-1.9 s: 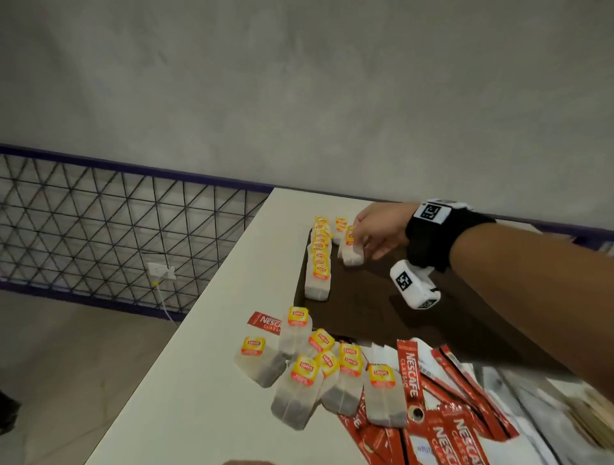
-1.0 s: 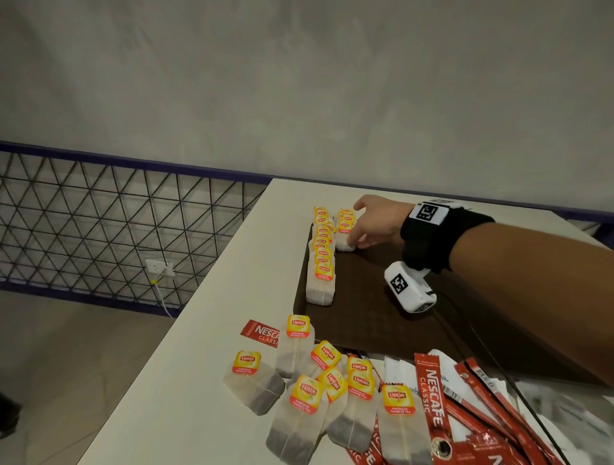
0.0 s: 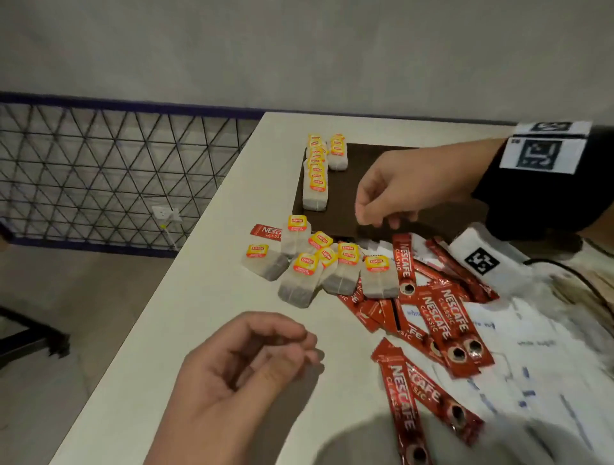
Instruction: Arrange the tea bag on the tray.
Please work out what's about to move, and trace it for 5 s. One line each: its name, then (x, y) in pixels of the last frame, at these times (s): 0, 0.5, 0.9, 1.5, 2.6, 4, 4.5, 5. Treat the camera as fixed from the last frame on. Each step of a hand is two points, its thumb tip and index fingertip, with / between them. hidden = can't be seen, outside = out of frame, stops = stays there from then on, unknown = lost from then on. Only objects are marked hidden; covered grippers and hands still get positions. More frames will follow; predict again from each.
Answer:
Lipton tea bag with yellow tag: (379, 277) (377, 280) (381, 299) (297, 349) (290, 341) (302, 364) (370, 220) hidden
Lipton tea bag with yellow tag: (300, 280) (300, 280) (300, 280) (300, 280) (336, 281) (299, 356) (369, 218) hidden
left hand: (313, 395)/(307, 360) (292, 348)/(299, 342) (300, 356)/(299, 322) (288, 336)/(300, 353) (273, 332)/(288, 329) (284, 348)/(293, 318) (308, 357)/(301, 324) unknown
right hand: (357, 216)/(362, 223) (373, 285)/(363, 254) (375, 315)/(348, 273) (280, 291)/(287, 276) (326, 272)/(342, 258) (286, 356)/(297, 318) (377, 209)/(376, 209) unknown

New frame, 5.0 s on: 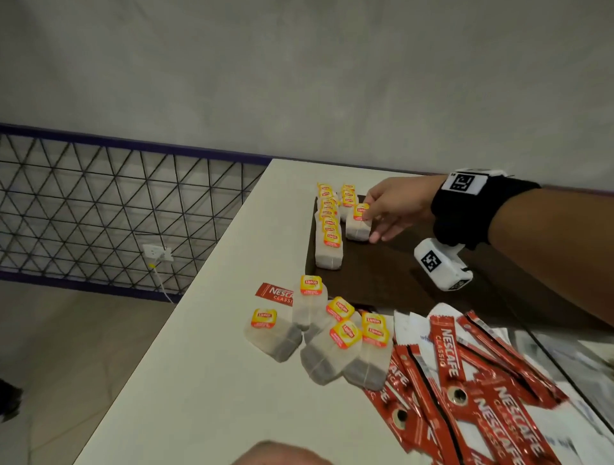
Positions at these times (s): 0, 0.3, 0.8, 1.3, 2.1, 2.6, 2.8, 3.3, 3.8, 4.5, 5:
Lipton tea bag with yellow tag: (310, 301) (310, 301) (310, 301) (310, 301) (292, 380) outside outside (258, 459) outside outside outside
Lipton tea bag with yellow tag: (272, 335) (272, 335) (272, 335) (272, 335) (272, 335) (272, 335) (272, 335) (272, 335) (323, 374) outside outside

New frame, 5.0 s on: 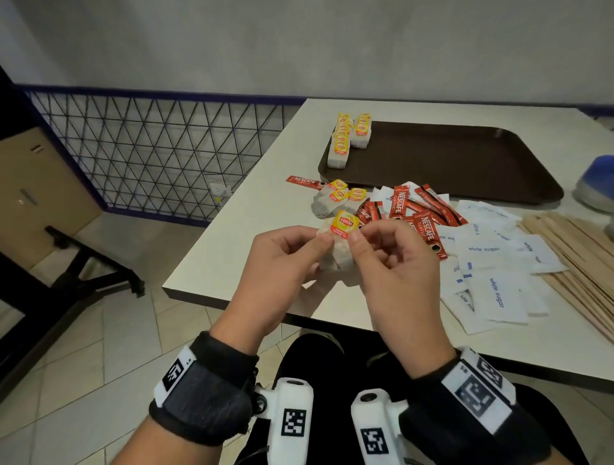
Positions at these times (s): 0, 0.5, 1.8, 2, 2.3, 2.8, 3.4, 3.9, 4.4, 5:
Lipton tea bag with yellow tag: (337, 247) (335, 251) (346, 258) (349, 259) (345, 254) (343, 253) (343, 258) (386, 129) hidden hidden
Lipton tea bag with yellow tag: (342, 244) (341, 250) (346, 261) (347, 263) (343, 258) (341, 254) (342, 253) (377, 119) hidden hidden
left hand: (328, 239)/(338, 246) (325, 237)/(338, 246) (332, 243)/(344, 246) (334, 243)/(348, 247) (330, 240)/(343, 239) (329, 243)/(339, 234) (332, 245)/(338, 231) (339, 243)/(334, 240) unknown
right hand: (355, 234)/(356, 233) (356, 239)/(355, 239) (359, 239)/(358, 233) (357, 240)/(358, 233) (352, 238)/(350, 228) (352, 240)/(348, 236) (348, 239)/(345, 241) (373, 109)/(377, 113) unknown

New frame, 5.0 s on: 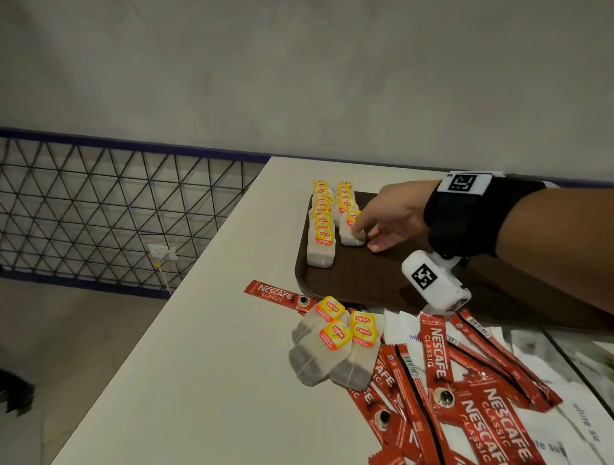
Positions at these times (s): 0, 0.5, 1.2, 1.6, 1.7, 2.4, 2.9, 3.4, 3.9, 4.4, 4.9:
Lipton tea bag with yellow tag: (320, 354) (320, 354) (320, 354) (320, 354) (320, 354) (320, 354) (308, 347) (309, 353) (337, 330) (365, 400) (361, 401)

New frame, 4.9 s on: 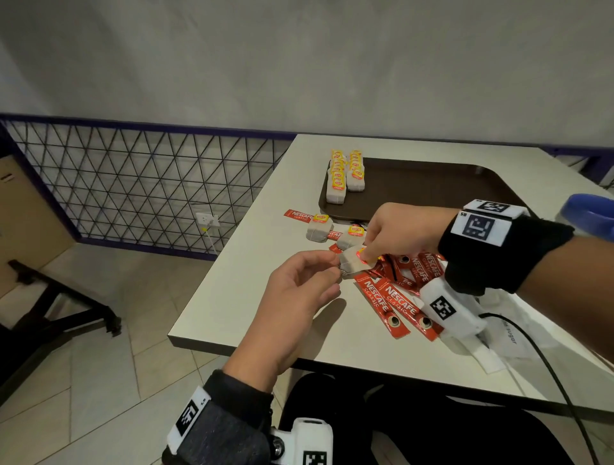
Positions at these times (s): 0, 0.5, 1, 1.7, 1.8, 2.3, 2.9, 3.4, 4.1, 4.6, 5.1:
Lipton tea bag with yellow tag: (356, 258) (353, 250) (343, 261) (343, 257) (346, 254) (363, 179) (356, 187) (355, 185) stops
Lipton tea bag with yellow tag: (353, 265) (352, 255) (345, 265) (345, 261) (348, 259) (364, 182) (357, 186) (355, 183) stops
Lipton tea bag with yellow tag: (351, 237) (351, 237) (351, 237) (351, 237) (351, 237) (351, 237) (351, 237) (351, 237) (351, 237) (354, 241) (351, 250)
left hand: (336, 271)/(340, 260) (333, 268)/(330, 254) (341, 279)/(349, 270) (338, 272)/(346, 263) (340, 271)/(347, 261) (351, 265)/(344, 257) (347, 277)/(349, 274) (347, 278)/(349, 274) (344, 283)/(347, 277) (339, 275)/(345, 272) (330, 265)/(318, 235)
right hand: (357, 255)/(366, 254) (352, 246)/(356, 241) (342, 255)/(339, 242) (350, 258)/(341, 261) (352, 263)/(341, 266) (366, 185)/(369, 185) (359, 188)/(363, 183) (358, 195)/(360, 190) (345, 195)/(346, 188) (354, 237)/(353, 232) (348, 246)/(344, 238)

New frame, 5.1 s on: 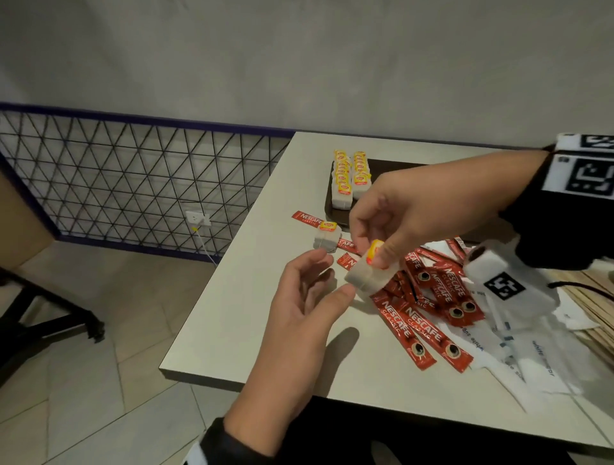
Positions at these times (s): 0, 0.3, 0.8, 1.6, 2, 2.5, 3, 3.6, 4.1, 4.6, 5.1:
Lipton tea bag with yellow tag: (371, 268) (348, 289) (343, 290) (347, 291) (350, 293) (348, 324) (354, 311) (364, 296) (373, 190) (363, 193) (361, 191)
Lipton tea bag with yellow tag: (327, 237) (327, 237) (327, 237) (337, 244) (377, 225) (350, 313) (351, 298) (360, 288) (372, 194) (363, 198) (361, 196)
left hand: (353, 291)/(334, 253) (350, 292)/(355, 271) (352, 287)/(356, 277) (353, 286)/(361, 279) (337, 279)/(335, 259) (323, 270)/(339, 268) (342, 306)/(339, 264) (354, 293)/(340, 263) (369, 293)/(358, 271) (365, 306)/(365, 294) (368, 308)/(369, 297)
right hand: (370, 266)/(365, 256) (348, 287)/(334, 270) (327, 212)/(327, 215) (336, 238)/(342, 234) (365, 221)/(368, 210) (336, 308)/(315, 278) (339, 278)/(342, 256) (366, 295)/(380, 302) (379, 193)/(381, 194) (367, 201)/(371, 203) (356, 202)/(365, 203)

